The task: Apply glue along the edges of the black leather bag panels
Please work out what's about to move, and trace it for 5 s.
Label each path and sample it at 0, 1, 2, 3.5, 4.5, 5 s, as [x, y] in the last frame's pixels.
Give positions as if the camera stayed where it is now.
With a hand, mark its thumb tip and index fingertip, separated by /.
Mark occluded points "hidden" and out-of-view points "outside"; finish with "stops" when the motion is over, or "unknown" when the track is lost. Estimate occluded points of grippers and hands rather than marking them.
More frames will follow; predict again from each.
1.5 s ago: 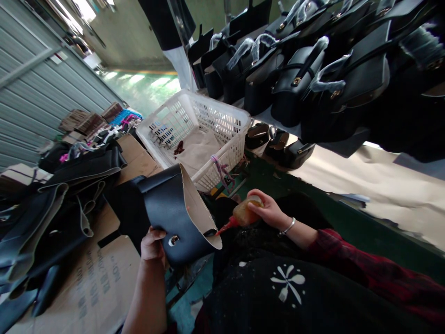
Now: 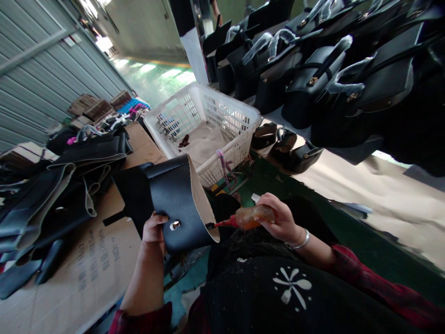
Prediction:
left hand: [169, 219]/[170, 205] [169, 218]/[169, 207] [155, 206]/[148, 196] [172, 241]/[165, 241] [173, 241]/[166, 239] [174, 240]/[168, 235]
right hand: [256, 215]/[257, 208] [255, 206]/[257, 202] [265, 201]/[264, 197] [244, 181]/[247, 178] [248, 182]/[249, 180] [247, 197]/[247, 196]

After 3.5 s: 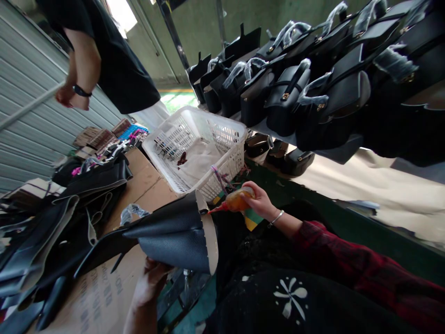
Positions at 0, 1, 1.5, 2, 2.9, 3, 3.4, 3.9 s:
left hand: [174, 264]/[167, 265] [175, 264]/[169, 263] [177, 264]/[170, 259] [176, 264]/[167, 266] [177, 263]/[169, 262] [177, 263]/[170, 262] [180, 262]/[172, 259] [178, 262]/[172, 257]
right hand: [240, 194]/[242, 190] [243, 194]/[245, 192] [245, 209]/[247, 208] [246, 199]/[247, 198] [248, 202]/[247, 204] [246, 205]/[246, 206] [244, 197]/[243, 199] [246, 208]/[245, 210]

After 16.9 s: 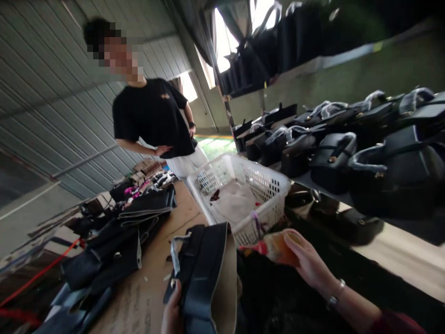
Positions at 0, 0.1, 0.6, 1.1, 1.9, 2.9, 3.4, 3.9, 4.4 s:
right hand: [285, 241]/[280, 242] [285, 239]/[286, 237] [270, 229]/[271, 226] [263, 226]/[265, 224] [268, 230]/[271, 228] [270, 251]/[272, 250] [265, 236]/[269, 235] [270, 260]/[273, 258] [273, 241]/[277, 240]

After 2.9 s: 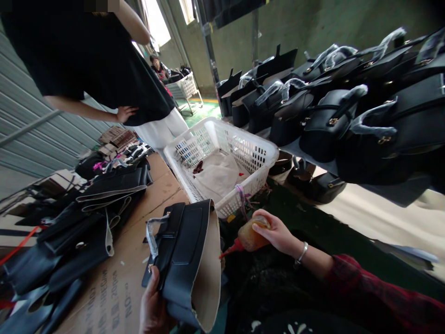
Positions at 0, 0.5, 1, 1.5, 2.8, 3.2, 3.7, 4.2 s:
right hand: [252, 224]/[253, 221] [248, 208]/[251, 206] [251, 234]/[254, 229] [256, 215]/[259, 211] [262, 233]/[264, 229] [258, 239]/[261, 233] [260, 251]/[261, 245] [260, 259]/[263, 251]

